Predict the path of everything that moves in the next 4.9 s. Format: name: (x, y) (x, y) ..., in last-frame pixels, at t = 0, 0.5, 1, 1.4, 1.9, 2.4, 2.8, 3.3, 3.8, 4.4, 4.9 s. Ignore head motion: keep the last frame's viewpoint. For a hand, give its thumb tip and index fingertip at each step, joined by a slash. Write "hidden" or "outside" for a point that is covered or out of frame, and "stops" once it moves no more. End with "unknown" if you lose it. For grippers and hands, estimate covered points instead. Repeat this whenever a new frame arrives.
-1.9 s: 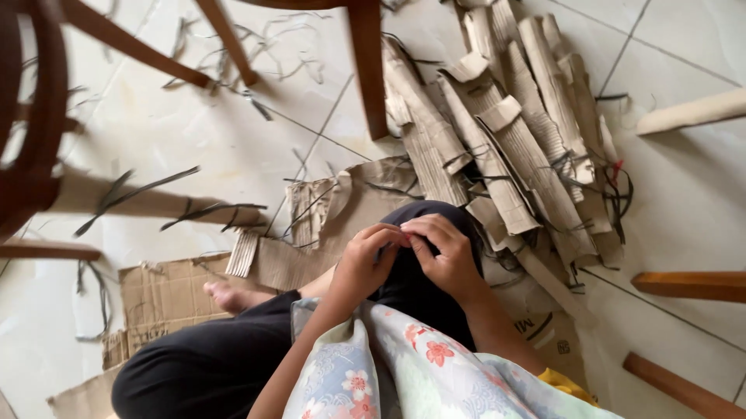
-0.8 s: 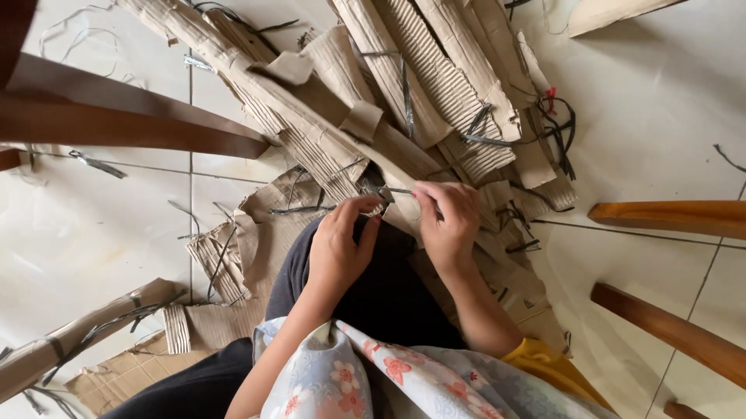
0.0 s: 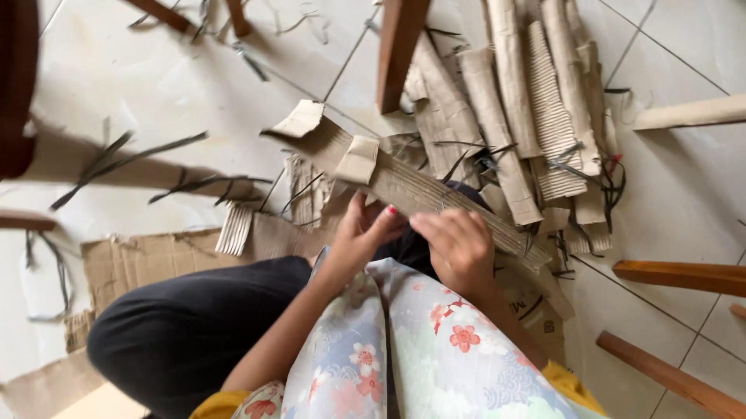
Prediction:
round wooden chair: (47, 128) (47, 128) outside outside outside (3, 55) outside outside outside outside outside
corrugated cardboard strip: (431, 200) (363, 207) (335, 187) stops
long corrugated cardboard strip with flap: (326, 145) (232, 128) (258, 140) stops
dark raffia string: (449, 200) (388, 198) (309, 154) stops
left hand: (387, 209)/(369, 184) (212, 261)/(205, 243) outside outside outside outside (8, 232)/outside outside outside (18, 240)/outside (100, 242)/(56, 247)
right hand: (427, 219)/(408, 220) (272, 174)/(261, 164) (19, 258)/(32, 178) (63, 204)/(49, 156) (144, 187)/(134, 141) (25, 274)/outside (34, 228)/outside outside (90, 251)/(68, 209) (135, 257)/(119, 220) (165, 255)/(153, 215)

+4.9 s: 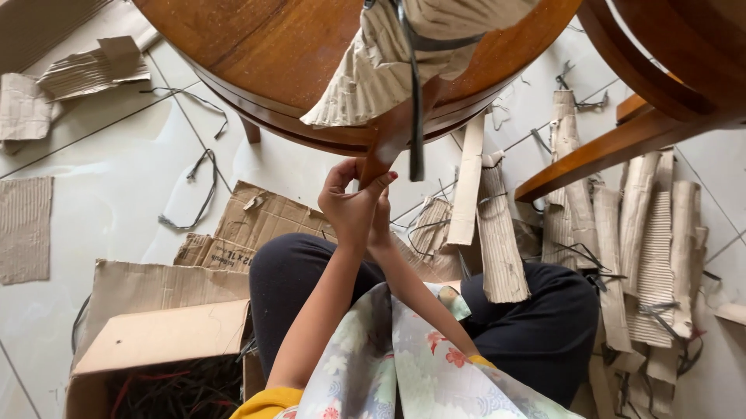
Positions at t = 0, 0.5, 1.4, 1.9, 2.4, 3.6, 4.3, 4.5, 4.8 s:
round wooden chair: (344, 58) (354, 55) (348, 55) (340, 63) (360, 85) stops
corrugated cardboard strip: (499, 230) (499, 230) (499, 230) (499, 230) (493, 229) (477, 186) (445, 201) (425, 187) (430, 151)
dark raffia string: (494, 197) (494, 197) (494, 197) (494, 197) (508, 195) (445, 220) (391, 175) (381, 177) (396, 179)
left hand: (397, 176)/(366, 164) (433, 180)/(400, 164) (452, 149)/(428, 163) (437, 174)/(415, 153) (457, 227)/(453, 200) (447, 201)/(464, 205) (378, 167)/(394, 162) (366, 170)/(379, 163) (384, 169)/(395, 142)
right hand: (339, 212)/(353, 179) (370, 204)/(387, 172) (391, 187)/(410, 158) (414, 192)/(429, 162) (503, 199)/(520, 190) (458, 215)/(502, 167) (419, 190)/(427, 174) (398, 187)/(411, 175) (417, 163)/(443, 141)

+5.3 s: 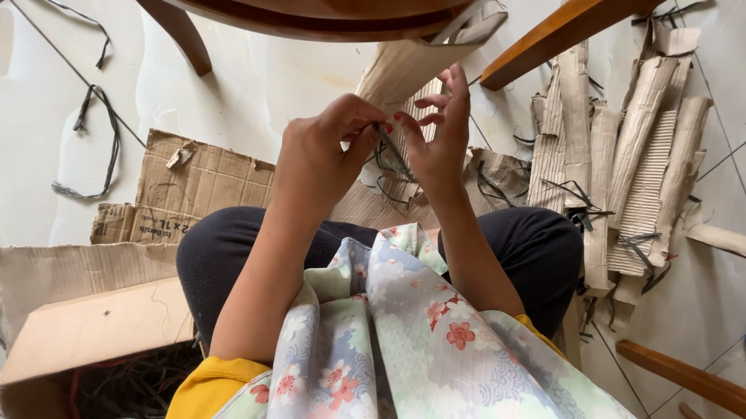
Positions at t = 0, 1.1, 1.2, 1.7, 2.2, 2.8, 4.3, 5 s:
corrugated cardboard strip: (414, 68) (430, 104) (432, 106) (416, 95) (342, 111) (233, 51) (232, 57) (216, 44)
dark raffia string: (394, 149) (540, 97) (487, 106) (484, 95) (375, 133) (272, 78) (114, 85) (227, 70)
left hand: (372, 132)/(375, 120) (408, 131)/(396, 123) (420, 132)/(400, 114) (426, 106)/(401, 55) (364, 124)/(330, 68) (278, 62)/outside (178, 42)/(182, 20) (247, 80)/(233, 62)
right hand: (394, 116)/(454, 69) (574, 154)/(584, 143) (554, 147)/(562, 136) (489, 126)/(501, 110) (362, 123)/(381, 87) (273, 80)/(275, 47) (239, 60)/(256, 29) (303, 84)/(322, 94)

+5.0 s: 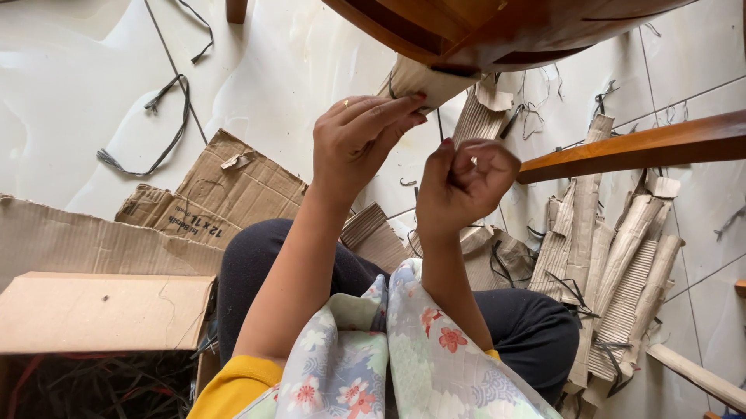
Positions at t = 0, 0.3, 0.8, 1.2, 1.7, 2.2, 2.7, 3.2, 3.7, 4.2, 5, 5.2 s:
dark raffia string: (425, 111) (437, 128) (421, 135) (420, 137) (426, 120) (427, 126) (411, 119) (412, 106) (408, 99) (413, 101) (415, 123) (412, 100)
left hand: (415, 119)/(417, 104) (422, 128)/(435, 125) (417, 123)/(433, 125) (409, 128)/(428, 137) (412, 136)/(417, 142) (421, 146)/(419, 155) (387, 107)/(377, 104) (374, 63)/(375, 66) (399, 103)/(389, 81) (408, 108)/(399, 101) (416, 124)/(413, 116) (414, 120)/(408, 117)
right hand: (450, 137)/(473, 153) (426, 150)/(432, 172) (444, 140)/(443, 123) (426, 121)/(424, 120) (445, 123)/(436, 124) (434, 126)/(428, 140) (426, 164)/(422, 156) (434, 154)/(421, 153) (433, 124)/(426, 116) (434, 135)/(427, 130) (408, 141)/(420, 121) (414, 126)/(421, 123)

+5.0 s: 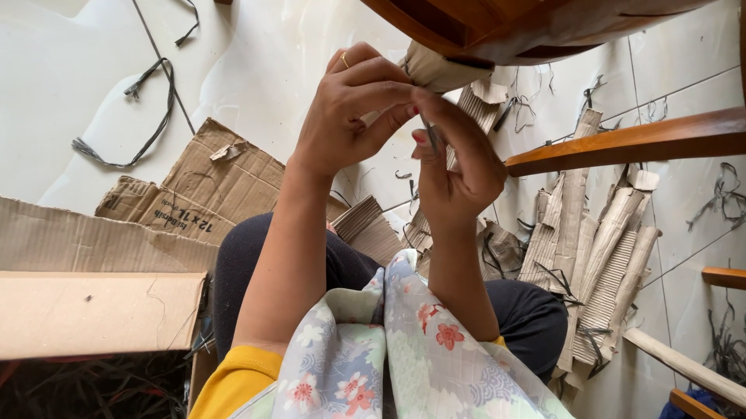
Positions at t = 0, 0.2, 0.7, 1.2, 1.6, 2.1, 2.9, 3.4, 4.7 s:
dark raffia string: (424, 111) (422, 84) (417, 83) (417, 87) (414, 90) (410, 95) (406, 92) (405, 89) (400, 84)
left hand: (424, 111)/(422, 103) (423, 107)/(416, 103) (402, 122)/(401, 54) (402, 100)/(394, 77) (409, 113)/(379, 42) (401, 113)/(388, 58) (407, 116)/(378, 53) (405, 110)/(363, 86) (358, 119)/(346, 105)
right hand: (417, 129)/(432, 108) (421, 114)/(430, 110) (427, 105)/(422, 98) (419, 105)/(418, 95) (423, 113)/(414, 107) (417, 114)/(413, 116) (420, 116)/(444, 114) (404, 119)/(426, 118) (448, 167)/(468, 159)

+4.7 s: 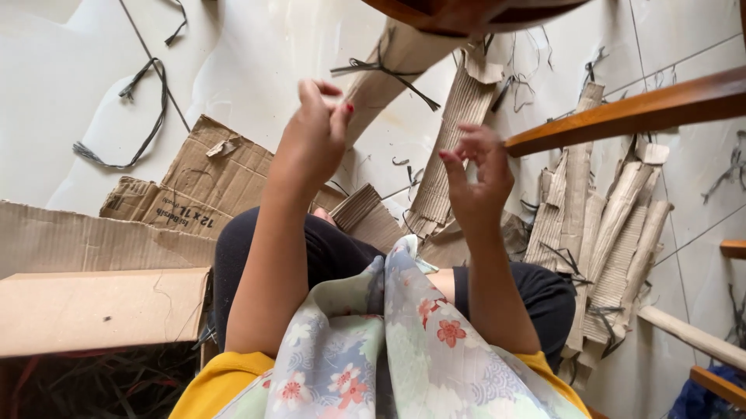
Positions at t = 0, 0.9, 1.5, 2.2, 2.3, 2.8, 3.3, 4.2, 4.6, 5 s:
dark raffia string: hidden (478, 203) (507, 212) (479, 199) (472, 196) (453, 130) (439, 91) (336, 87) (374, 109) (392, 123)
left hand: (348, 109)/(335, 95) (424, 298)/(424, 277) (458, 257)/(451, 237) (454, 156)/(457, 175) (424, 162)/(420, 181) (381, 156)/(358, 175) (331, 89)/(323, 76) (299, 92)/(307, 95) (363, 135)/(356, 132) (380, 128)/(394, 126)
right hand: (442, 152)/(462, 142) (481, 214)/(484, 202) (523, 208)/(520, 217) (500, 227)/(501, 231) (514, 223)/(508, 225) (461, 156)/(453, 150) (444, 108)/(445, 98) (409, 93)/(414, 98) (402, 107)/(404, 104) (389, 159)/(395, 153)

